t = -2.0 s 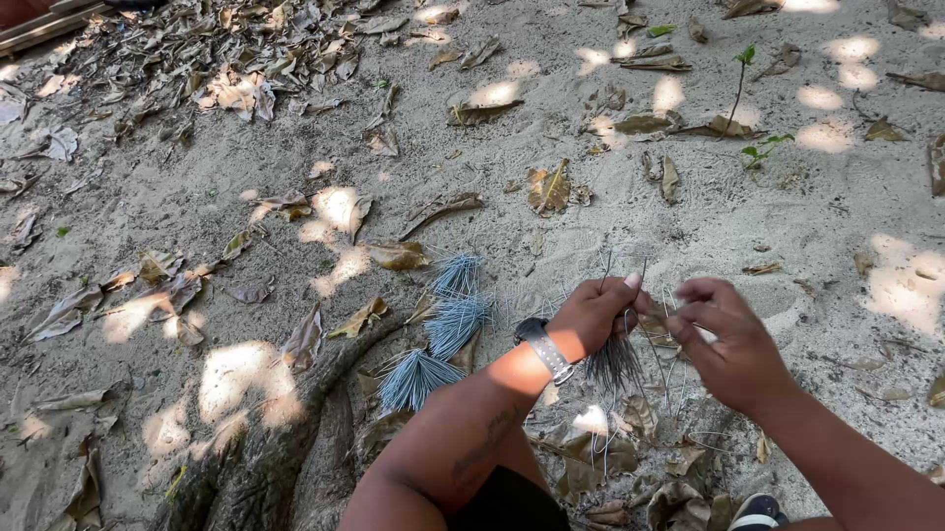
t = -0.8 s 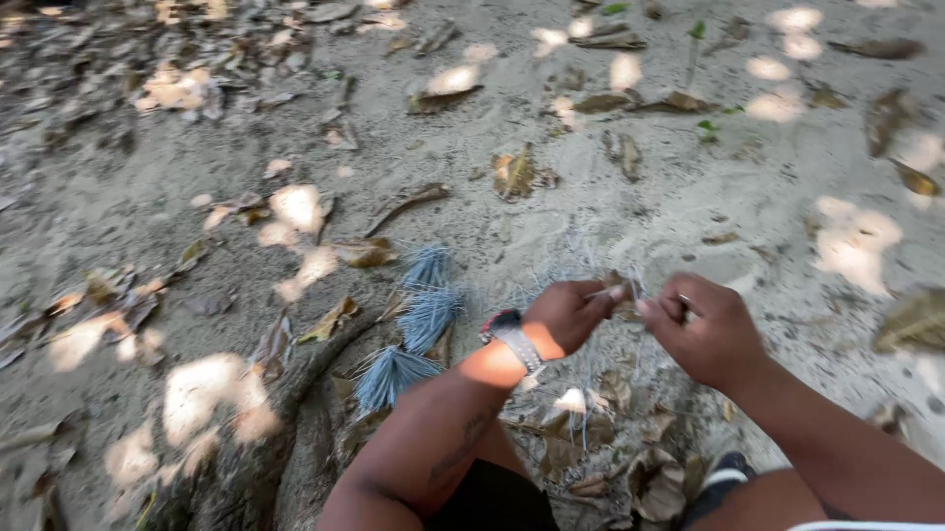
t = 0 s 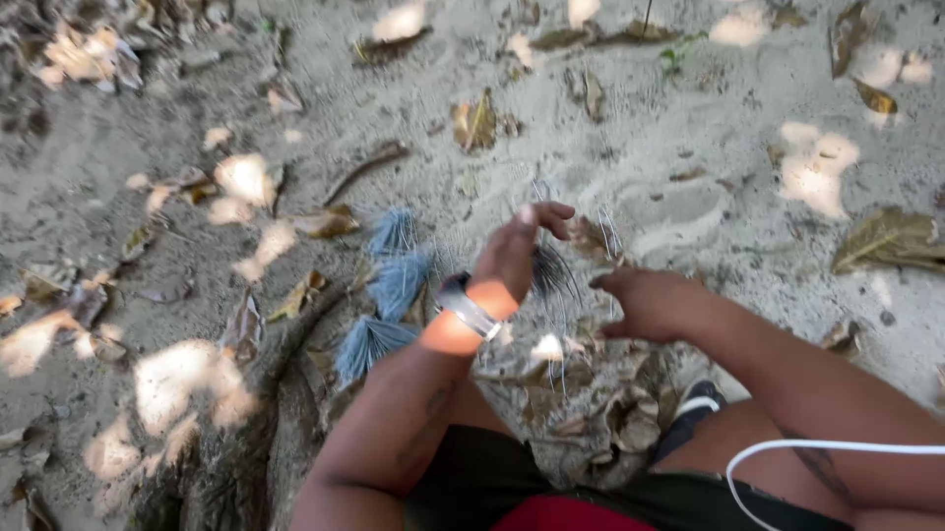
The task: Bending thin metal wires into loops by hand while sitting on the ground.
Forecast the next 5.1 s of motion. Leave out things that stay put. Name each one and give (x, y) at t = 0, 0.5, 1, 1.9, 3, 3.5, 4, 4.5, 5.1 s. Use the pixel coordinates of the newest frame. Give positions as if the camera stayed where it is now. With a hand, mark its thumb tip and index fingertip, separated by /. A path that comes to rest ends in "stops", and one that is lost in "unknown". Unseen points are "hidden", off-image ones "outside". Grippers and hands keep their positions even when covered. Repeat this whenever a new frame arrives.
bundle of bent dark metal wires: (548, 271) hidden hidden hidden hidden (568, 325) (559, 315) (549, 319) (548, 313)
few thin bent metal wires: hidden hidden hidden (661, 228) (606, 246) (618, 253) (645, 237) (632, 245) (621, 257)
small dry brown leaf: hidden hidden (586, 275) (622, 307) (590, 322) (588, 325) (629, 300) (653, 312) (653, 315)
left hand: (521, 206)/(566, 228) (555, 202)/(563, 220) (594, 222)/(607, 238) (611, 262)/(609, 256) (607, 270)/(607, 264) (609, 278)/(607, 284) (584, 238)/(594, 280) (596, 251)/(589, 277) (581, 240)/(575, 277)
right hand: (607, 333)/(604, 288) (598, 327)/(600, 321) (550, 303)/(553, 300) (659, 254)/(650, 252) (628, 265)/(619, 271) (606, 286)/(610, 253) (639, 260)/(627, 236) (641, 268)/(624, 227) (626, 260)/(621, 231)

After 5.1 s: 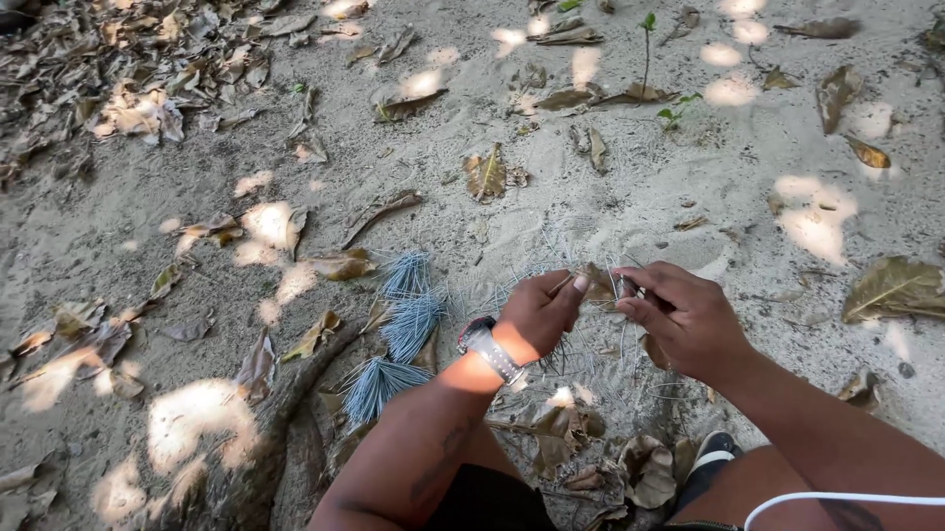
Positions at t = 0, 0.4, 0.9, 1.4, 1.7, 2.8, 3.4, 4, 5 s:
bundle of bent dark metal wires: (555, 348) (559, 340) (564, 330) (547, 345) (542, 341) (525, 328) (555, 354) (554, 342) (537, 319)
few thin bent metal wires: (622, 295) (616, 295) (606, 294) (602, 300) (598, 302) (602, 284) (656, 278) (610, 292) hidden
small dry brown leaf: (654, 351) (628, 363) (599, 376) (561, 348) (554, 368) (552, 339) (573, 369) (564, 355) hidden
left hand: (585, 280)/(580, 315) (593, 296)/(598, 307) (548, 251)/(585, 279) (581, 274)/(581, 299) (599, 306)/(583, 324) (530, 248)/(534, 271) (583, 272)/(594, 300) (568, 269)/(579, 310) (508, 237)/(538, 275)
right hand: (626, 298)/(621, 272) (620, 316)/(613, 287) (599, 334)/(593, 304) (611, 323)/(605, 317) (610, 333)/(614, 292) (628, 313)/(629, 275) (636, 299)/(641, 258) (619, 293)/(609, 290) (628, 352)/(633, 348)

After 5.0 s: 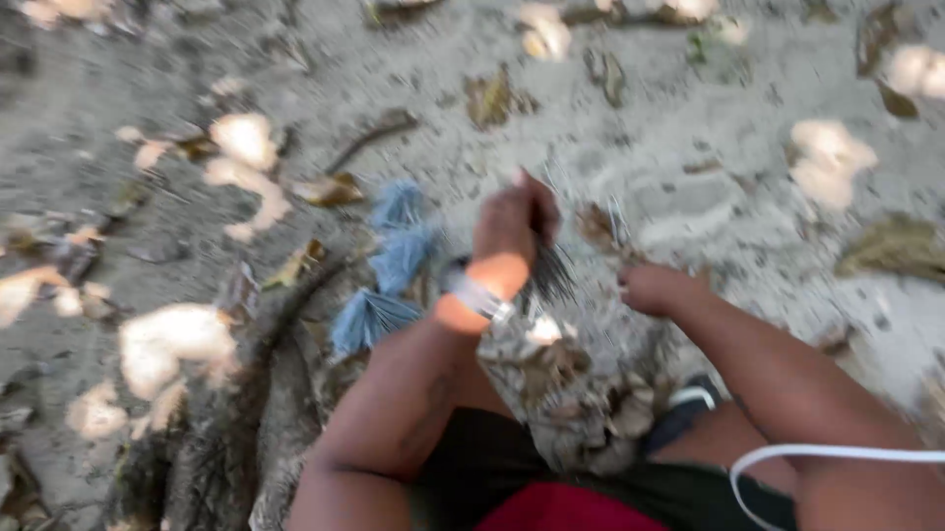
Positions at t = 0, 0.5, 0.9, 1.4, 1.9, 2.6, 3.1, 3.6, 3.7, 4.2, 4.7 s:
bundle of bent dark metal wires: (548, 268) (526, 204) (527, 167) (567, 245) hidden hidden hidden (572, 294) (571, 294) (575, 299) (564, 297)
few thin looped metal wires: hidden hidden hidden (640, 164) (649, 225) (642, 251) (657, 255) (640, 269) (633, 271) (634, 248) (645, 238)
left hand: (520, 173)/(552, 219) (501, 153)/(532, 188) (471, 136)/(512, 169) (583, 173)/(586, 179) (622, 225)/(613, 228) (621, 242)/(612, 254) (633, 258)/(622, 264) (623, 235)/(624, 237) (622, 243)/(624, 238) (627, 251)/(625, 241) (593, 219)/(600, 245)
right hand: (625, 296)/(628, 291) (590, 327)/(575, 313) (598, 325)/(585, 313) (661, 210)/(669, 205) (673, 260)/(662, 246) (663, 266)/(655, 263) (673, 245)/(661, 246) (663, 245)/(638, 242) (660, 251)/(630, 242) (622, 287)/(624, 258) (647, 266)/(635, 234)

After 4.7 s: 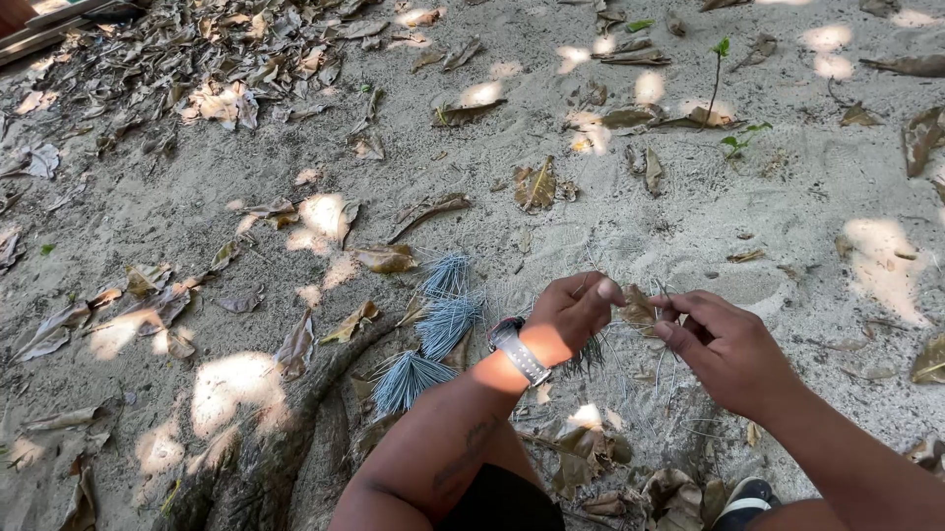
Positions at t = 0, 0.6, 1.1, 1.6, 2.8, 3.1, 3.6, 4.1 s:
bundle of bent dark metal wires: (586, 351) (592, 347) (595, 341) (603, 364) (596, 348) (598, 348) (602, 347) (606, 347)
few thin looped metal wires: (660, 307) (660, 324) (662, 331) (661, 361) (672, 341) (666, 341) (660, 340) (647, 360)
left hand: (612, 285)/(620, 310) (603, 284)/(601, 305) (577, 259)/(585, 279) (623, 292)/(616, 317) (634, 296)/(618, 319) (630, 304)/(611, 321) (626, 306)/(630, 306) (598, 274)/(624, 302)
right hand: (661, 331)/(652, 304) (668, 327)/(653, 313) (642, 371)/(647, 321) (634, 362)/(640, 321) (655, 354)/(658, 318) (653, 354)/(656, 319) (650, 357)/(653, 327) (638, 384)/(640, 355)

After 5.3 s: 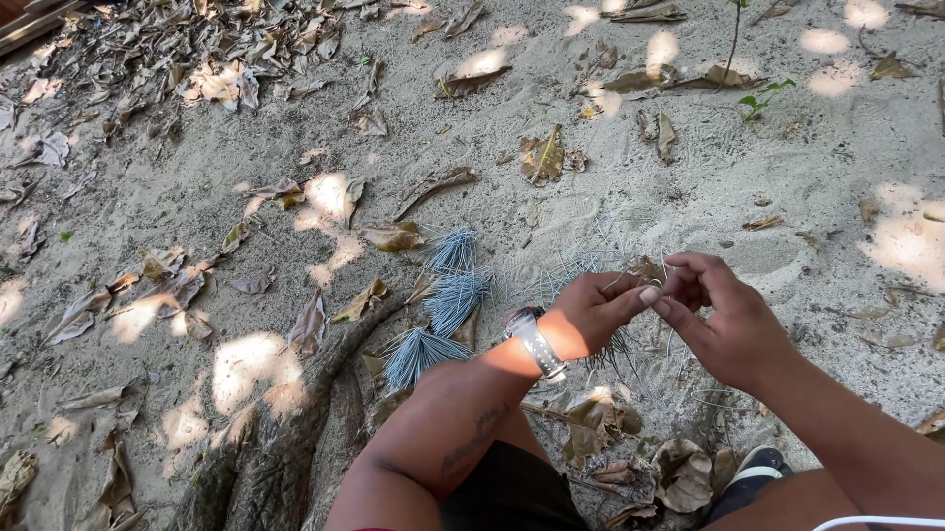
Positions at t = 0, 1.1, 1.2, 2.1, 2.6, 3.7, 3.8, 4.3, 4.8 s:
bundle of bent dark metal wires: (610, 348) (569, 263) (566, 251) (569, 225) (558, 233) hidden hidden hidden hidden
left hand: (653, 297)/(651, 309) (557, 216)/(562, 249) (550, 221)/(551, 241) (542, 201)/(554, 223) (546, 203)/(557, 229) (648, 267)/(648, 268) (652, 265)/(648, 269) stops
right hand: (659, 308)/(668, 264) (654, 318)/(655, 319) (660, 340)/(657, 344) (649, 379)/(641, 372) (653, 359)/(642, 356) (703, 282)/(709, 286) (708, 269)/(703, 276) (686, 291)/(683, 301) (692, 279)/(689, 277)

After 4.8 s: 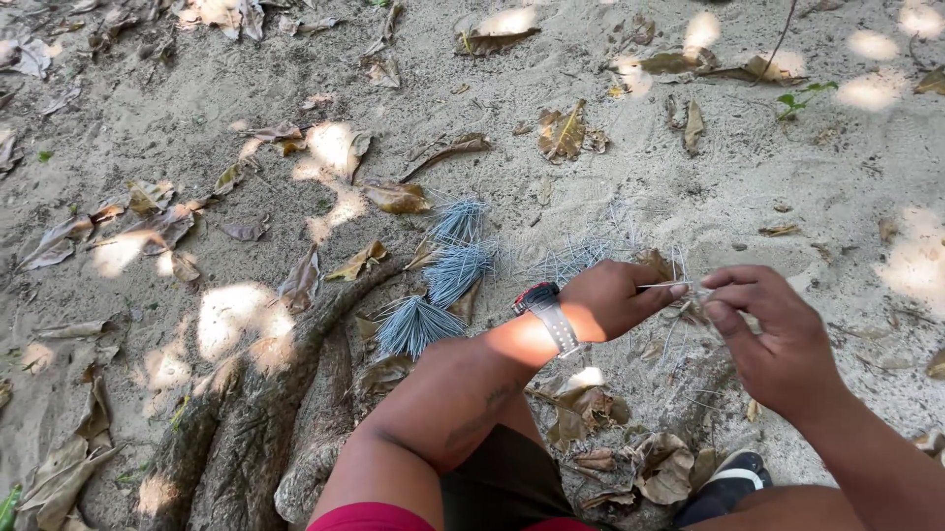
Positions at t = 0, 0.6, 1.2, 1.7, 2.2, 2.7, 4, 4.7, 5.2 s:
bundle of bent dark metal wires: hidden hidden hidden (640, 316) (620, 314) hidden (597, 235) hidden hidden
thin bent metal wire: (700, 289) (748, 283) (694, 287) (676, 287) hidden hidden hidden hidden hidden
thin U-shaped metal wire: hidden hidden hidden hidden hidden hidden (661, 248) (688, 294) (654, 274)
left hand: (678, 294)/(667, 296) (681, 294)/(655, 313) (681, 296)/(675, 299) (663, 251)/(680, 278) (618, 214)/(659, 251) (669, 247)/(680, 272) (576, 173)/(614, 196) (690, 270)/(692, 274) (656, 229)/(658, 236)
right hand: (711, 314)/(708, 311) (770, 298)/(766, 293) (709, 307)/(687, 283) (679, 318)/(680, 273) (660, 336)/(665, 306) (694, 307)/(705, 291) (671, 255)/(671, 252) (720, 290)/(697, 298) (712, 302)/(701, 320)

